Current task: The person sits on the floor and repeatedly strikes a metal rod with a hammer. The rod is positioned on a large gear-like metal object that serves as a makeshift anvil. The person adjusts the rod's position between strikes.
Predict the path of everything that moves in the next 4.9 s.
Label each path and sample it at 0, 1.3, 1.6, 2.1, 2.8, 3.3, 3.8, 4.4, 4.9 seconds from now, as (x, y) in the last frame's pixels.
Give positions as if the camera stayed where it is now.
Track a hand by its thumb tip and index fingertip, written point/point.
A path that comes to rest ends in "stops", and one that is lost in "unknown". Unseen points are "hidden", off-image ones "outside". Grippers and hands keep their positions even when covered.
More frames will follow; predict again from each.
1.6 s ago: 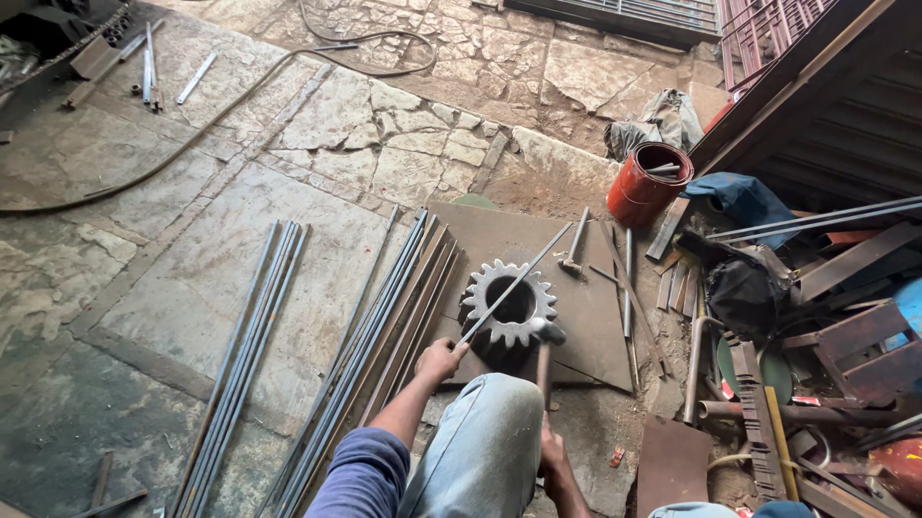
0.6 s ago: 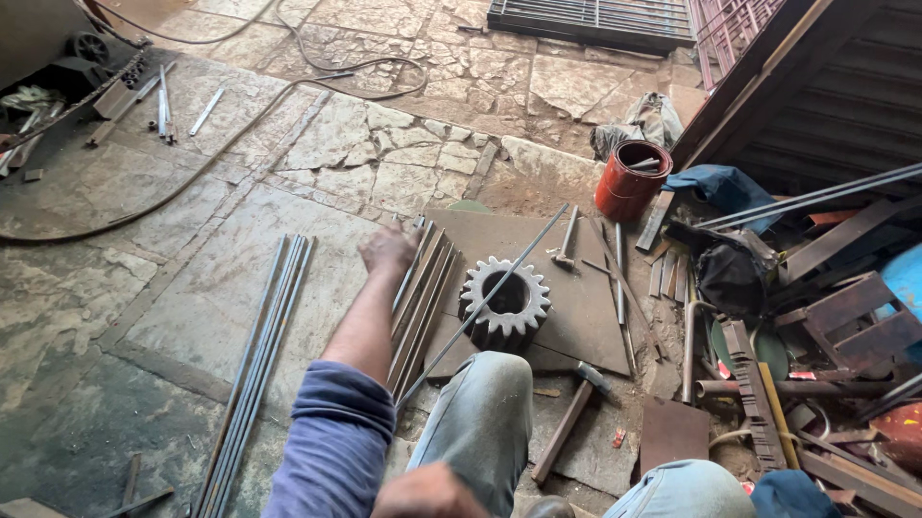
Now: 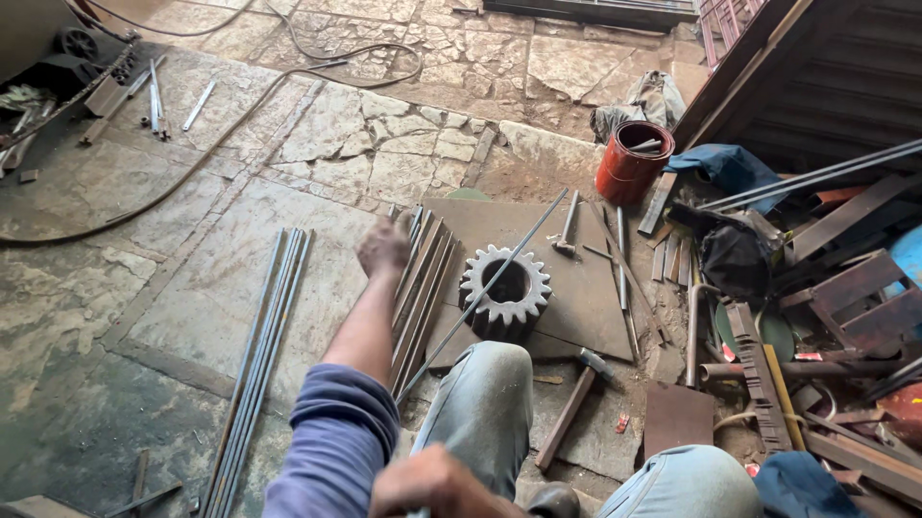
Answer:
left hand: (404, 219)/(392, 229) (408, 334)/(396, 305) (409, 332)/(396, 302) (417, 327)/(406, 302) (407, 331)/(394, 299) (407, 332)/(394, 302) (417, 337)/(401, 308) (420, 335)/(403, 330) (412, 387)/(395, 367)
right hand: outside/(392, 512) outside (254, 516)/outside (246, 515)/outside (222, 517)/outside (232, 500)/(203, 507) (222, 516)/(186, 507) (270, 489)/(230, 478) (558, 362)/(565, 357)

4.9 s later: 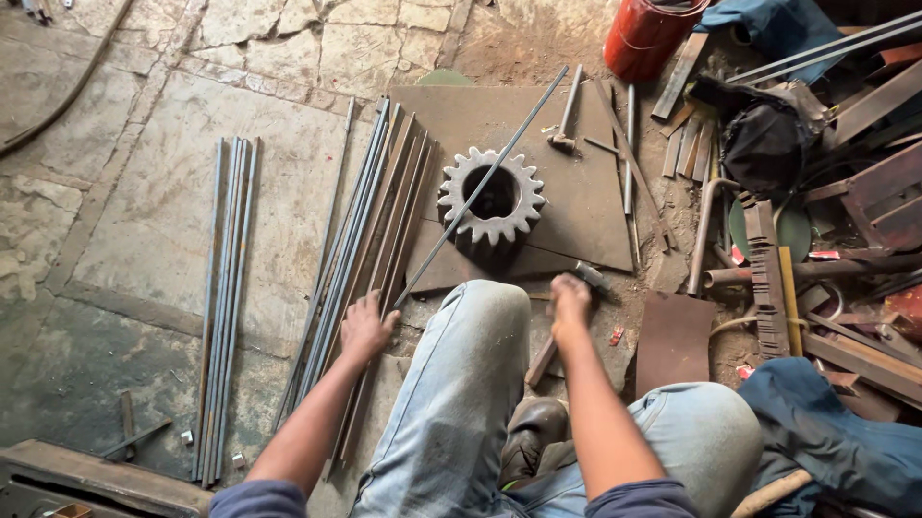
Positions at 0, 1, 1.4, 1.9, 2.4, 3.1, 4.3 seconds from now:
hammer with wooden handle: (559, 331) (581, 195) (516, 184) (537, 251) (534, 266) (524, 252) (529, 178)
thin grey metal rod: (480, 189) (416, 270) (413, 279) (440, 215) (500, 189) (520, 179) (463, 209)
left hand: (398, 313)/(378, 293) (341, 381)/(339, 386) (336, 403)/(333, 406) (404, 302)/(408, 292) (487, 264)/(518, 256) (526, 246)/(550, 256) (434, 294)/(444, 312)
right hand: (554, 278)/(561, 271) (553, 244)/(604, 201) (513, 217)/(521, 216) (528, 280)/(540, 279) (525, 291)/(535, 285) (515, 313)/(521, 304) (520, 228)/(516, 222)

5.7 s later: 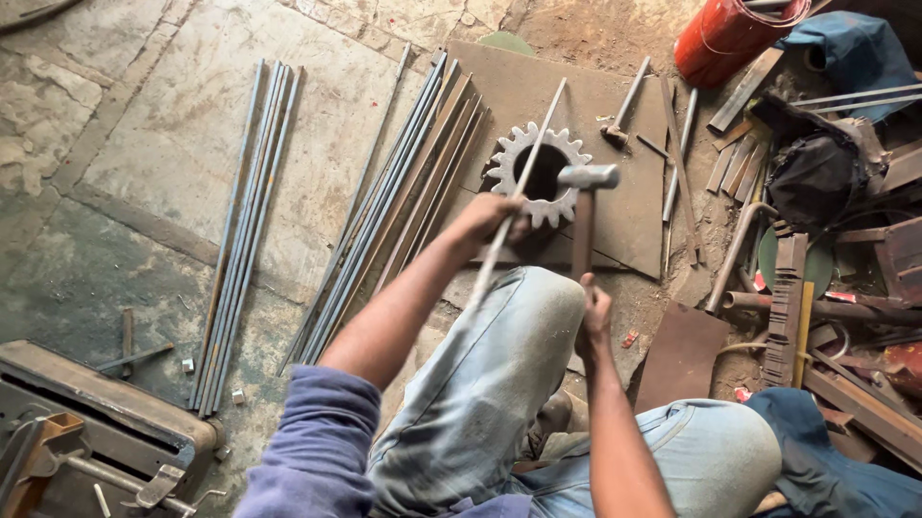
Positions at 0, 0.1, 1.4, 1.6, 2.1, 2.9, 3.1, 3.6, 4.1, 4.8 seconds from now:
hammer with wooden handle: (583, 237) (598, 229) (559, 254) (556, 249) (559, 252) (559, 253) (560, 253) (629, 183) (617, 149) (562, 186)
thin grey metal rod: (519, 194) (508, 193) (523, 150) (526, 142) (571, 169) (608, 149) (549, 171) (505, 182) (492, 200) (456, 251)
left hand: (520, 199)/(523, 216) (503, 219)/(500, 234) (490, 121)/(513, 117) (468, 203)/(475, 226) (557, 199)/(588, 207) (608, 185)/(625, 225) (535, 193)/(552, 214) (447, 270)/(450, 284) (419, 312)/(420, 326) (373, 374)/(375, 387)
right hand: (589, 276)/(572, 299) (603, 269)/(581, 291) (562, 281)/(567, 287) (558, 282)/(561, 287) (552, 291)/(559, 297) (549, 300)/(550, 299) (561, 297)/(556, 310) (603, 240)/(582, 235) (600, 214)/(584, 224) (578, 204)/(569, 229)

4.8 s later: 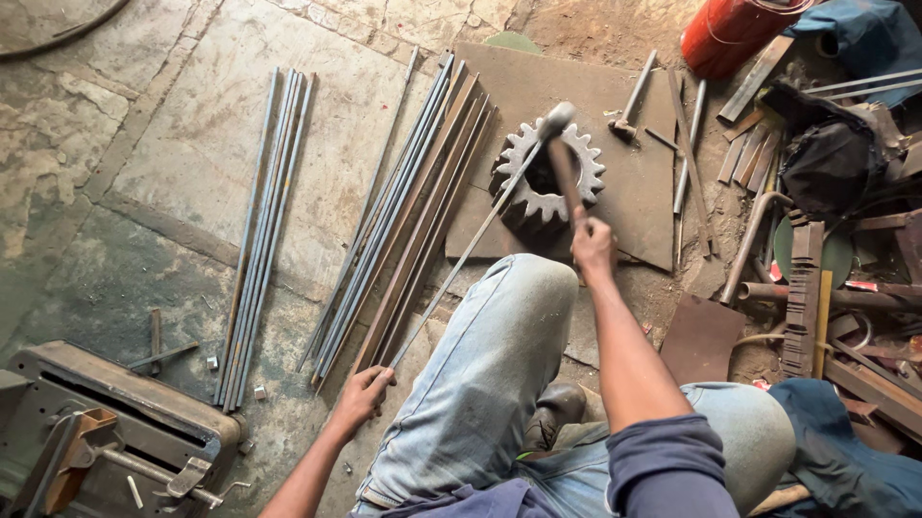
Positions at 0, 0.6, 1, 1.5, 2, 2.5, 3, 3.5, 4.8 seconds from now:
hammer with wooden handle: (568, 184) (585, 170) (635, 109) (635, 207) (599, 215) (578, 252) (541, 285) (530, 275) (550, 246)
thin grey metal rod: (468, 252) (460, 263) (452, 266) (447, 272) (426, 275) (517, 195) (632, 224) (645, 223) (636, 116)
left hand: (390, 372)/(393, 385) (380, 382)/(381, 394) (375, 370)/(367, 398) (356, 379)/(351, 390) (337, 381)/(338, 382) (450, 293)/(447, 278) (564, 254)/(588, 264) (570, 260)/(592, 268) (655, 156)/(670, 215)
right hand: (584, 201)/(577, 226) (587, 189)/(582, 216) (611, 175)/(598, 192) (622, 245)/(637, 244) (627, 259)/(634, 247) (565, 296)/(574, 293) (513, 319)/(535, 313) (486, 294)/(519, 280) (492, 326)/(496, 320)

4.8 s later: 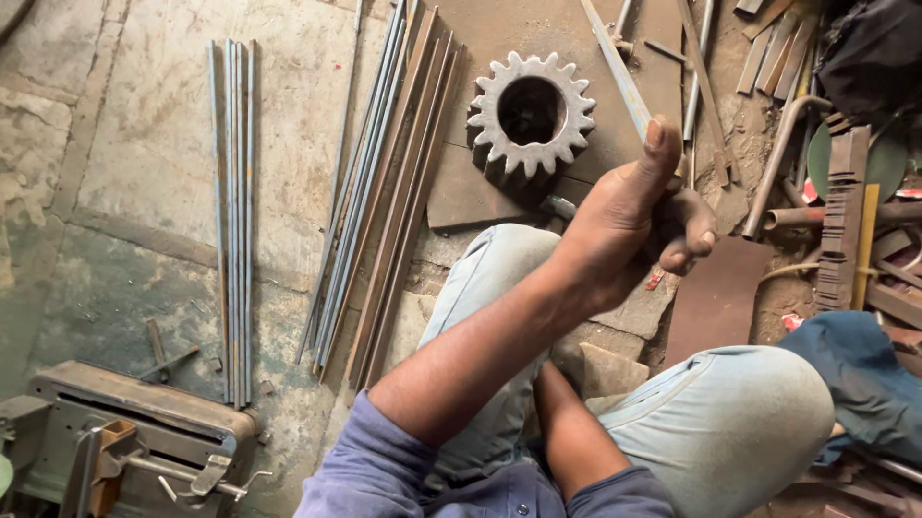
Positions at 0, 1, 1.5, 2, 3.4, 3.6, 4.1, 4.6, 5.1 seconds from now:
hammer with wooden handle: (559, 216) (555, 149) (573, 208) (555, 192) (564, 134) (584, 147) (568, 207) (579, 207) (601, 105)
thin grey metal rod: (622, 79) (455, 211) (482, 181) (572, 102) (496, 146) (495, 150) (547, 132) (542, 131) (492, 146)
left hand: (651, 130)/(678, 200) (411, 294)/(413, 313) (473, 230)/(482, 246) (590, 177)/(634, 186) (462, 242)/(448, 241) (456, 250)/(441, 248) (540, 159)/(562, 182) (533, 125)/(553, 161) (445, 231)/(449, 258)
right hand: (504, 310)/(510, 301) (555, 195)/(574, 201) (577, 252)/(583, 245) (583, 252)/(569, 237) (562, 181)/(564, 197) (567, 197)/(572, 214) (567, 260)/(576, 262) (580, 244)/(569, 266) (586, 181)/(578, 181)

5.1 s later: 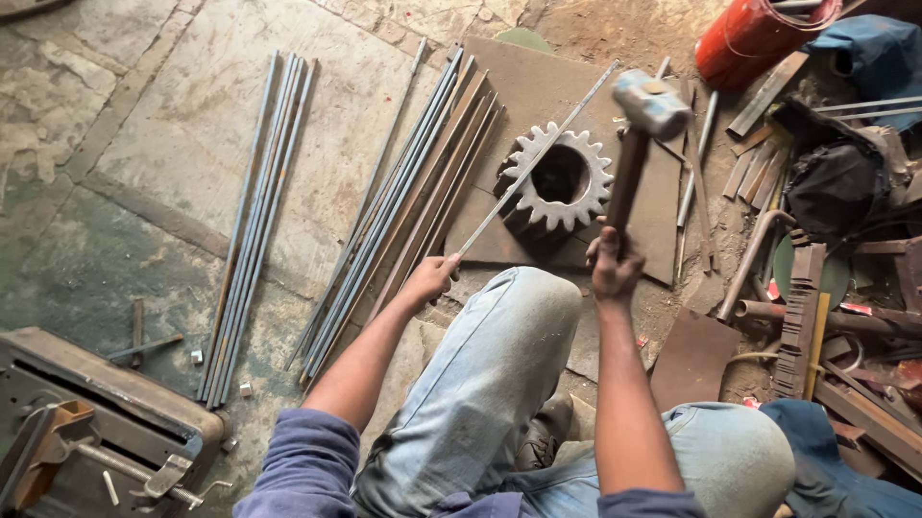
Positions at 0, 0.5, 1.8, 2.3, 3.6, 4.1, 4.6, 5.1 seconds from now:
hammer with wooden handle: (628, 173) (620, 139) (572, 233) (573, 231) (565, 254) (564, 269) (557, 231) (568, 260)
thin grey metal rod: (516, 187) (481, 225) hidden hidden hidden hidden hidden hidden
thin grey metal rod: (269, 233) (269, 233) (269, 233) (263, 233) (420, 217) (607, 170) (639, 132) (622, 136)
left hand: (458, 256)/(455, 281) (414, 314)/(409, 340) (275, 308)/(251, 300) (230, 321)/(224, 312) (399, 282)/(400, 270) (585, 236)/(615, 239) (644, 183)/(664, 208) (615, 196)/(630, 219)
right hand: (607, 234)/(594, 233) (611, 204)/(598, 215) (563, 295)/(564, 297) (564, 299)/(563, 304) (569, 287)/(562, 298) (562, 290)/(556, 301) (557, 299)/(553, 298) (575, 288)/(555, 305)

